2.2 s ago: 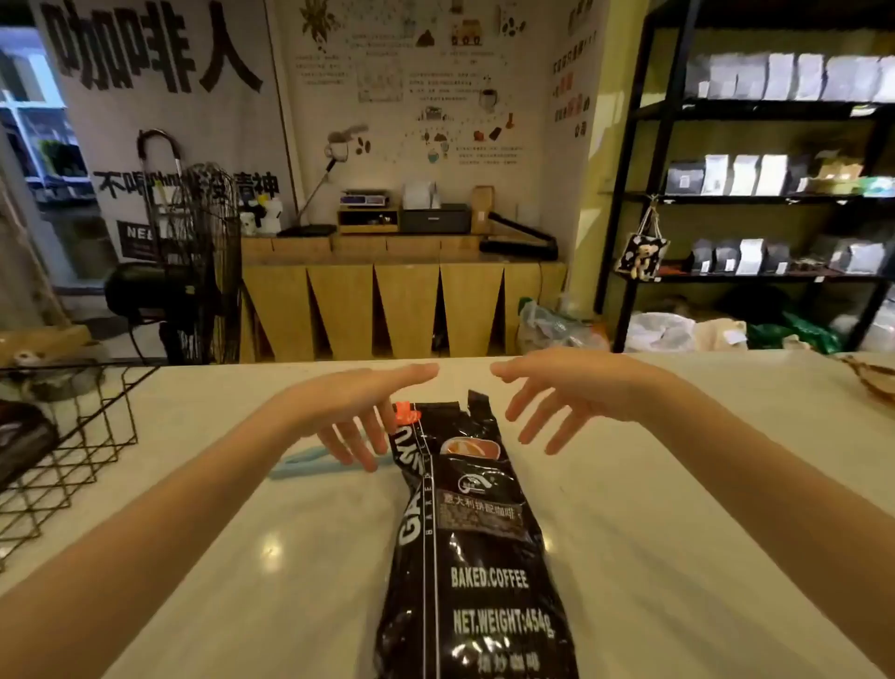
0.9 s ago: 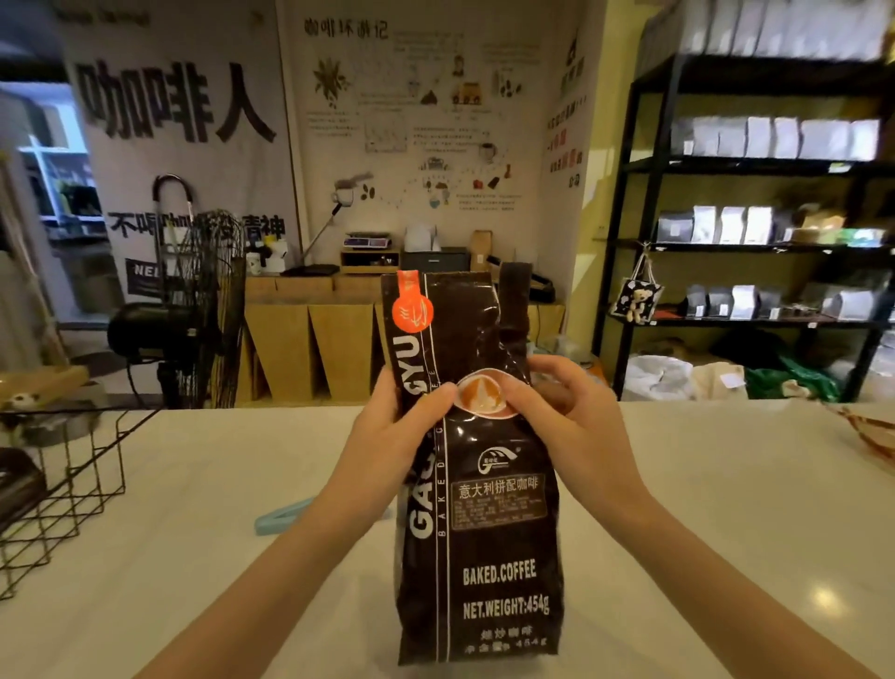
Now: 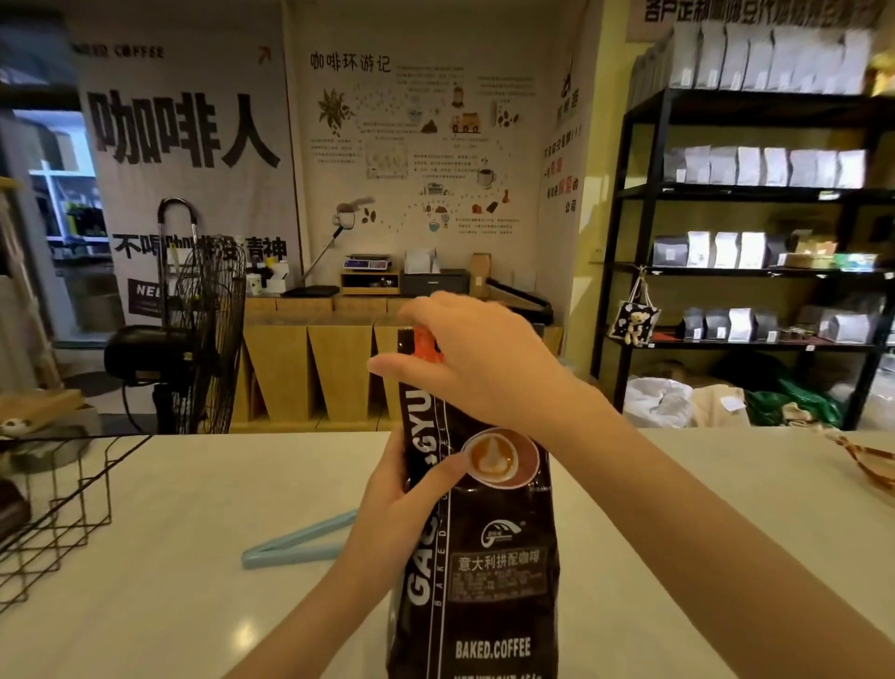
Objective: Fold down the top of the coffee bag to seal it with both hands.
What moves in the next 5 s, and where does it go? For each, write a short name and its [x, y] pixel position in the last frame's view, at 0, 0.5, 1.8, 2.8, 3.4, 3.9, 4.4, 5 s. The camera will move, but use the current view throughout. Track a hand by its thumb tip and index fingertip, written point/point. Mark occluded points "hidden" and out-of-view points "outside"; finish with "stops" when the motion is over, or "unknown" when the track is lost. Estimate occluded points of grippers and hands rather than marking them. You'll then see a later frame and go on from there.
left hand: [473, 463]/[454, 406] [490, 513]/[452, 430] [480, 484]/[448, 432] [464, 493]/[451, 444] [555, 353]/[512, 286] [530, 304]/[513, 334] [529, 291]/[516, 328] [608, 464]/[511, 468]
right hand: [370, 354]/[397, 312] [377, 348]/[399, 340] [376, 322]/[408, 341] [526, 334]/[556, 291] [466, 488]/[479, 432] [453, 517]/[476, 436] [486, 539]/[486, 457] [464, 549]/[478, 494]

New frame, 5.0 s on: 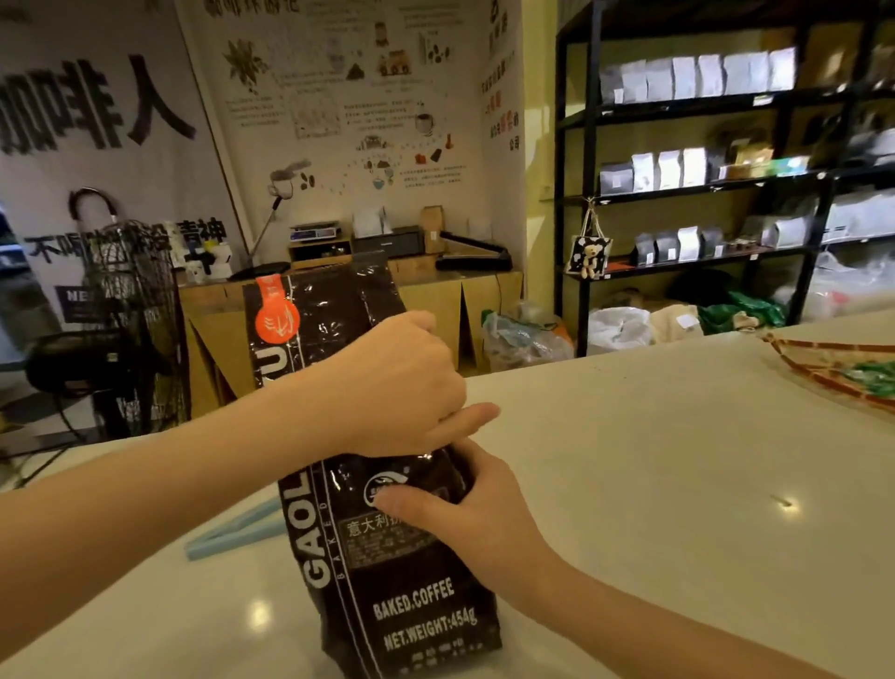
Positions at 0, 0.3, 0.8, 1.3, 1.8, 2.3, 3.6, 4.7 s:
dark brown coffee bag: [375, 483] [357, 479] [368, 479] [336, 478] [380, 463] [383, 451] [388, 473] [389, 501]
left hand: [508, 395]/[423, 415] [469, 367]/[397, 405] [459, 468]/[454, 404] [404, 508]/[310, 402] [409, 486]/[365, 412] [420, 491]/[359, 395] [341, 365]/[356, 379] [358, 370]/[363, 357]
right hand: [371, 504]/[390, 447] [360, 522]/[383, 465] [404, 473]/[388, 445] [392, 487]/[361, 452] [422, 493]/[410, 435] [407, 460]/[405, 404] [400, 345]/[393, 341] [400, 356]/[390, 347]

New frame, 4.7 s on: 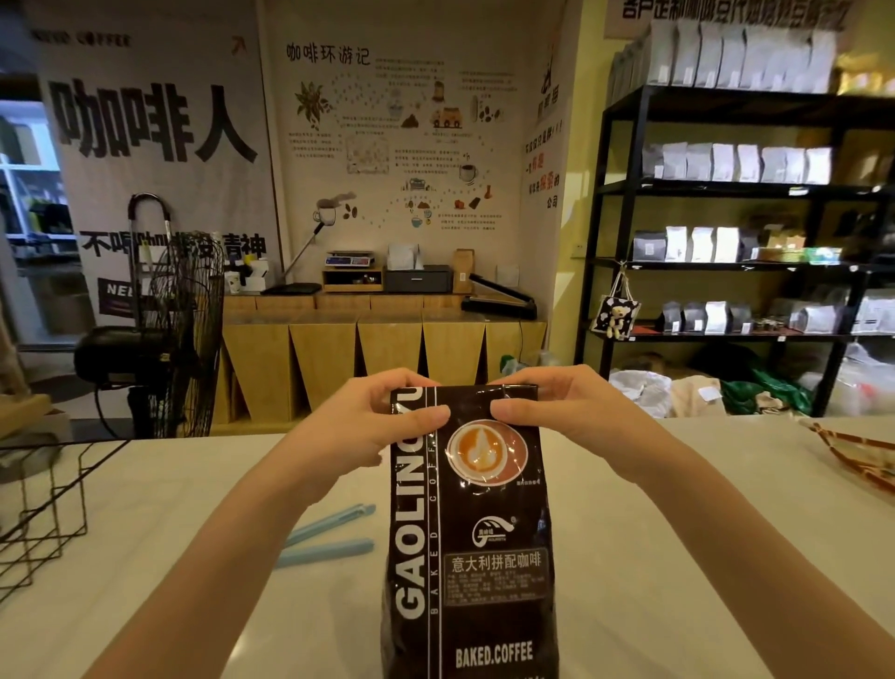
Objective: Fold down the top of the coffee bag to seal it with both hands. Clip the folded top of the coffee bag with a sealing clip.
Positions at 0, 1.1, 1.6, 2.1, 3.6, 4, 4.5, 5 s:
dark brown coffee bag: [468, 546] [461, 571] [461, 584] [457, 573] [462, 597] [466, 593] [445, 570] [442, 569]
light blue sealing clip: [315, 539] hidden [314, 544] [322, 468] [479, 473] [480, 462] [456, 436] [452, 435]
left hand: [450, 411]/[449, 398] [436, 435]/[436, 422] [316, 569]/[324, 539] [330, 449]/[335, 466] [471, 469]/[483, 417] [473, 464]/[472, 440] [445, 440]/[443, 422] [442, 434]/[441, 419]
right hand: [492, 403]/[482, 393] [464, 432]/[465, 431] [459, 449]/[460, 448] [461, 435]/[462, 439] [475, 443]/[471, 441] [469, 437]/[467, 441] [508, 458]/[486, 448] [498, 434]/[484, 430]

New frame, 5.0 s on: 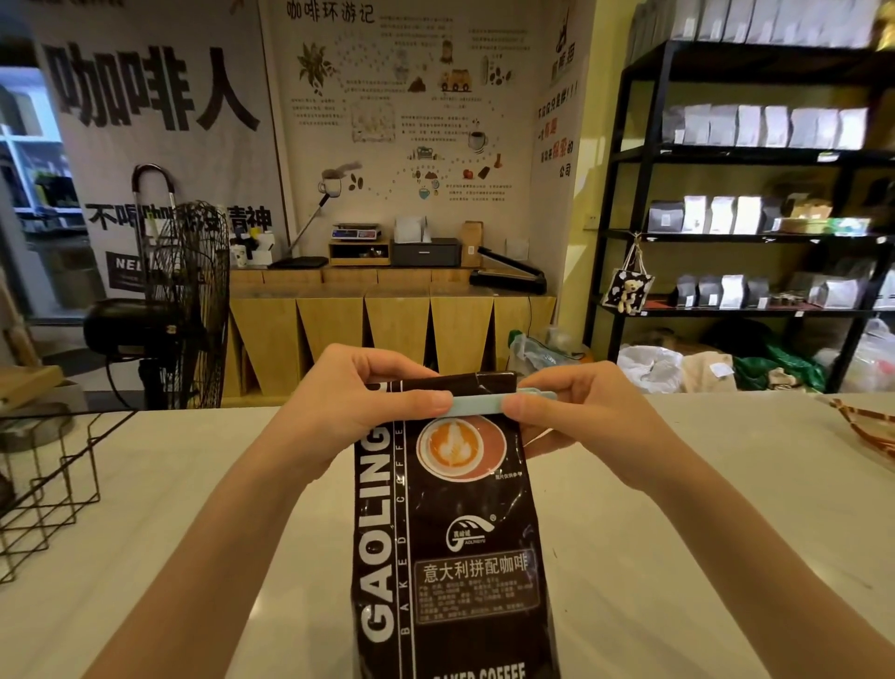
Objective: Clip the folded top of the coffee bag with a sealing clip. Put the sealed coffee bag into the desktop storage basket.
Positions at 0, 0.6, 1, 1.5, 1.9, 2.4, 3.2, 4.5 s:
dark brown coffee bag: [450, 543] [451, 542] [452, 543] [452, 541] [460, 542] [457, 542] [463, 561] outside
light blue sealing clip: [461, 406] [460, 403] [460, 404] [469, 395] [482, 405] [480, 405] [463, 413] outside
left hand: [450, 406]/[449, 391] [450, 401]/[464, 368] [458, 408]/[472, 362] [541, 397]/[566, 367] [545, 414]/[568, 381] [545, 407]/[549, 380] [460, 459]/[420, 354] outside
right hand: [509, 406]/[494, 403] [510, 396]/[498, 389] [509, 404]/[497, 390] [520, 409]/[507, 397] [539, 413]/[512, 401] [536, 402]/[521, 394] [532, 407]/[511, 404] outside/[41, 368]

